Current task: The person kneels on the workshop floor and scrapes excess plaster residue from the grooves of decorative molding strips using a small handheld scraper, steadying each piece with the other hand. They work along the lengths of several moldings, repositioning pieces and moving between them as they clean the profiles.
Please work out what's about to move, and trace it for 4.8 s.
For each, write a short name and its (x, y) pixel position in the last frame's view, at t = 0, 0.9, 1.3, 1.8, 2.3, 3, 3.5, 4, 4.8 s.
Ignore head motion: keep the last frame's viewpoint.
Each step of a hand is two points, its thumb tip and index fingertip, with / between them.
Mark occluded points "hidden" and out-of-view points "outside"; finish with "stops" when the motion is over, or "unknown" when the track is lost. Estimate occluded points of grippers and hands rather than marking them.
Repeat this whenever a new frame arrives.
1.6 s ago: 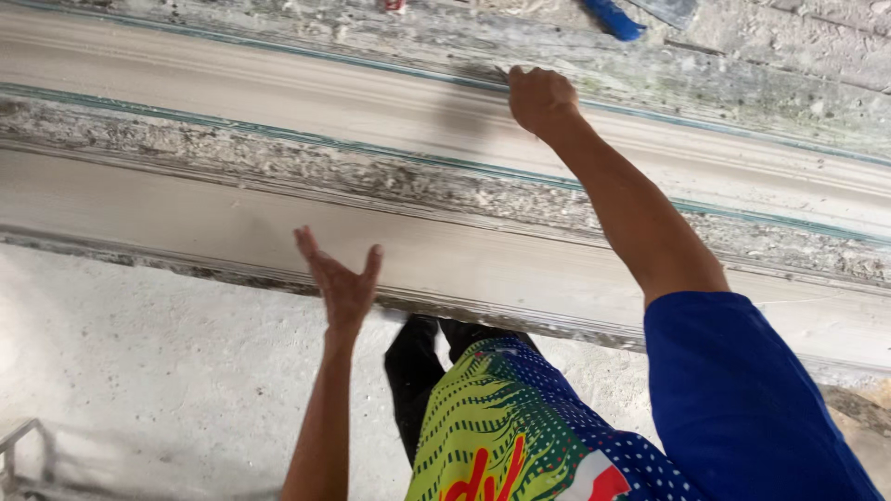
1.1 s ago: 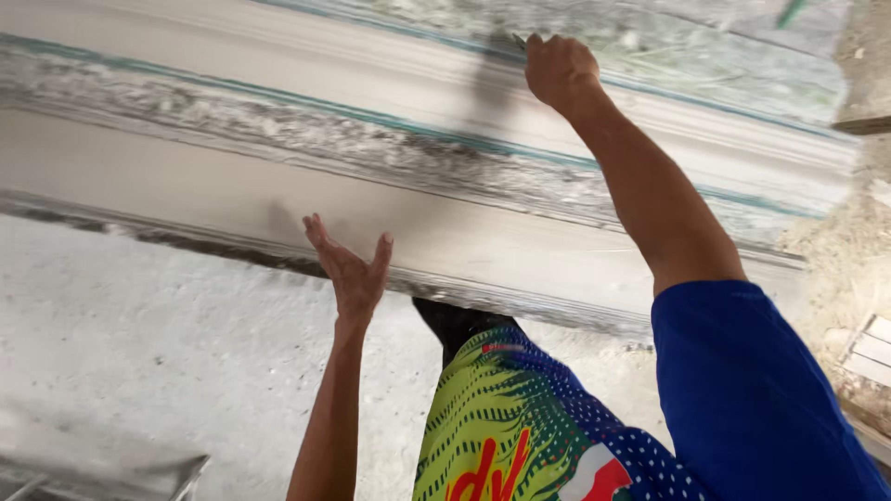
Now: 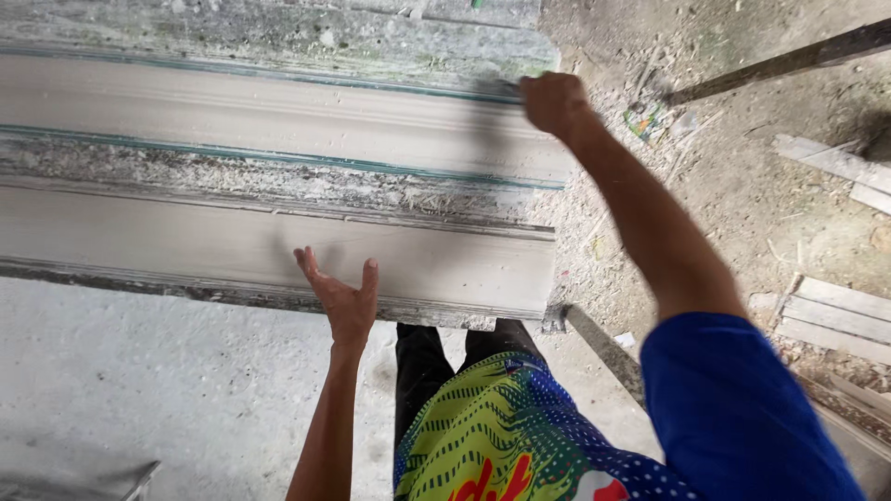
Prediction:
small handheld scraper knife: (515, 88) (441, 184) (560, 373) (537, 329) (462, 235) (559, 249) (428, 237) (687, 284) (404, 209)
left hand: (374, 265)/(307, 252) (335, 290)/(279, 279) (471, 310)/(459, 258) (450, 307)/(444, 246) (410, 292)/(349, 247) (390, 265)/(311, 250) (391, 259)/(297, 250) (392, 257)/(298, 247) (397, 250)/(297, 238)
right hand: (536, 92)/(547, 92) (436, 167)/(434, 169) (562, 333)/(558, 318) (537, 327)/(529, 320) (469, 243)/(476, 241) (565, 259)/(558, 245) (399, 228)/(416, 230) (635, 254)/(651, 267) (373, 211)/(388, 206)

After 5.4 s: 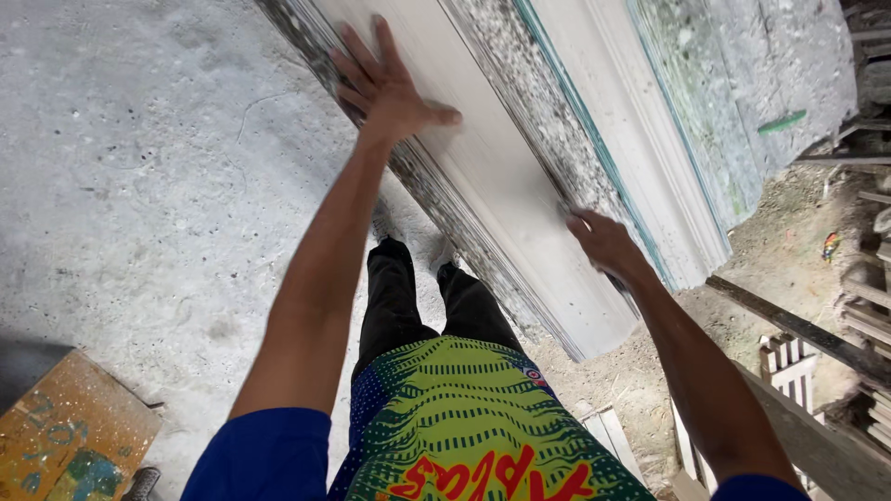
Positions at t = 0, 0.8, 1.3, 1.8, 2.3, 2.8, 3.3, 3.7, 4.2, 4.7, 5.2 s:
small handheld scraper knife: (592, 244) (555, 179) outside (447, 25) outside outside outside outside outside outside outside
left hand: (459, 112)/(374, 19) (464, 130)/(400, 38) (415, 111)/(423, 74) outside outside outside outside unknown
right hand: (566, 217)/(571, 208) (520, 136)/(533, 132) outside outside outside outside outside outside outside outside outside

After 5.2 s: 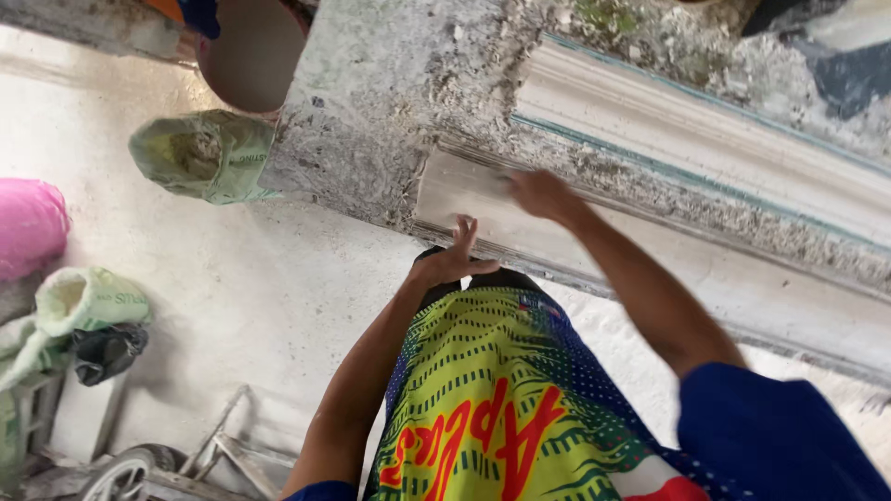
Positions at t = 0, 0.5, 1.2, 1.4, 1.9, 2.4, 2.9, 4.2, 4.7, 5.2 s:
small handheld scraper knife: (512, 184) (448, 159) (488, 191) (551, 216) (580, 227) (275, 190) (342, 169) (485, 209) (535, 219) (467, 193)
left hand: (496, 268)/(471, 219) (472, 266)/(453, 227) (421, 210)/(418, 194) (373, 197)/(373, 181) (345, 193)/(345, 183) (227, 170)/(223, 169) (253, 179)/(247, 179) (334, 137)/(323, 145) (330, 143)/(334, 128) (373, 173)/(373, 164)
right hand: (507, 183)/(502, 179) (452, 157)/(445, 145) (482, 196)/(460, 171) (517, 206)/(498, 181) (536, 201)/(544, 186) (284, 195)/(280, 172) (339, 198)/(331, 172) (505, 201)/(506, 195) (562, 210)/(549, 204) (498, 189)/(496, 189)

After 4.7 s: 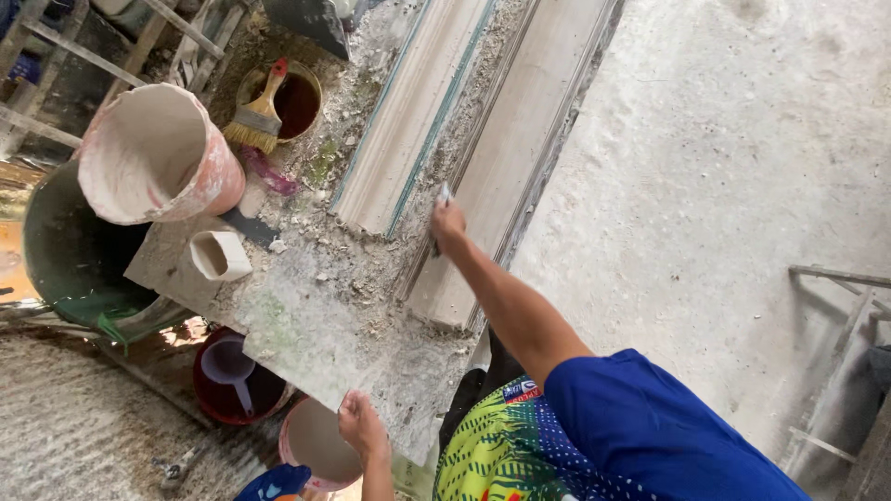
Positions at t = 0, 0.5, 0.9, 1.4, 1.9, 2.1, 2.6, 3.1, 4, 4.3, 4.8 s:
small handheld scraper knife: (441, 216) (413, 274) (420, 258) (415, 271) (402, 285) (411, 268) (480, 122) (475, 153) (426, 242) (470, 136) (441, 204)
left hand: (359, 388)/(351, 381) (390, 354)/(386, 352) (455, 332)/(425, 301) (473, 344)/(442, 301) (459, 319)/(445, 290) (458, 323)/(438, 295) (495, 310)/(436, 272) (490, 320)/(435, 285) (490, 297)/(437, 264) (490, 299)/(437, 267) (485, 297)/(430, 266)
right hand: (433, 192)/(430, 202) (410, 247)/(413, 248) (415, 233)/(417, 236) (407, 250)/(411, 249) (398, 260)/(403, 270) (405, 242)/(408, 251) (471, 91)/(473, 99) (472, 119)/(479, 119) (429, 201)/(432, 203) (461, 106)/(463, 121) (438, 170)/(446, 169)

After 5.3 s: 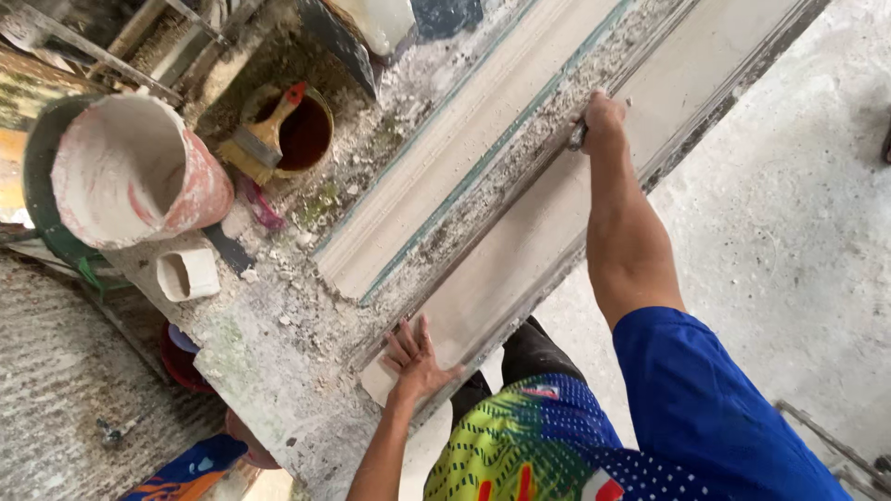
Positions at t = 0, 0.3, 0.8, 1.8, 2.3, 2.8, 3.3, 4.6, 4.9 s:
small handheld scraper knife: (585, 125) (485, 229) (432, 285) (615, 82) (533, 196) (646, 51) (626, 71) (612, 89) outside
left hand: (465, 372)/(420, 317) (464, 368)/(419, 312) (467, 358)/(428, 300) (542, 289)/(499, 241) (536, 306)/(493, 254) (532, 300)/(489, 250) (565, 248)/(535, 208) (616, 192)/(570, 147) (693, 116)/(641, 71)
right hand: (593, 87)/(579, 95) (496, 197)/(497, 197) (433, 258)/(437, 262) (615, 46)/(609, 59) (548, 148)/(558, 137) (651, 31)/(635, 46) (629, 31)/(630, 48) (623, 51)/(630, 56) outside

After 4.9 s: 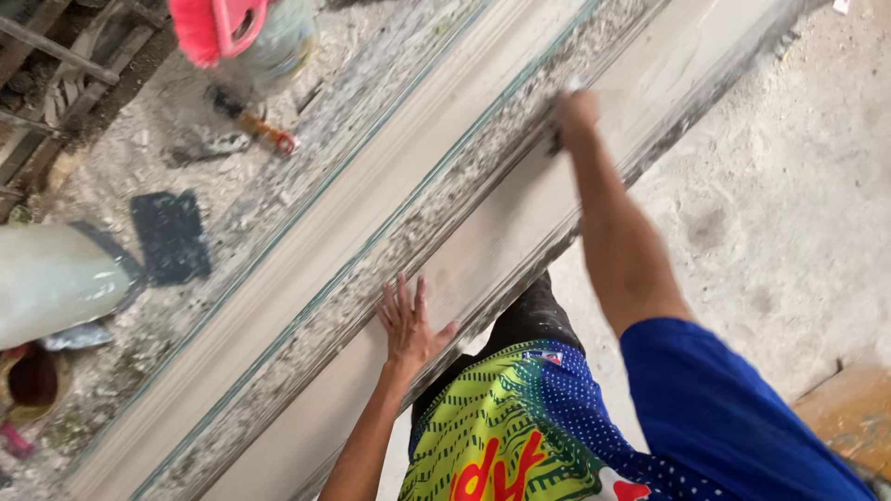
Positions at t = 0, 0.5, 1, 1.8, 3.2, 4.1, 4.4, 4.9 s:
small handheld scraper knife: (565, 117) (473, 225) (598, 73) outside outside outside outside outside
left hand: (460, 325)/(417, 276) (488, 303)/(443, 256) (485, 293)/(444, 248) (595, 181)/(544, 139) (617, 136)/(552, 107) (629, 123)/(561, 104) (625, 122)/(559, 101) (630, 110)/(566, 94)
right hand: (554, 77)/(556, 91) (487, 176)/(493, 178) (604, 37)/(600, 45) outside outside outside outside outside

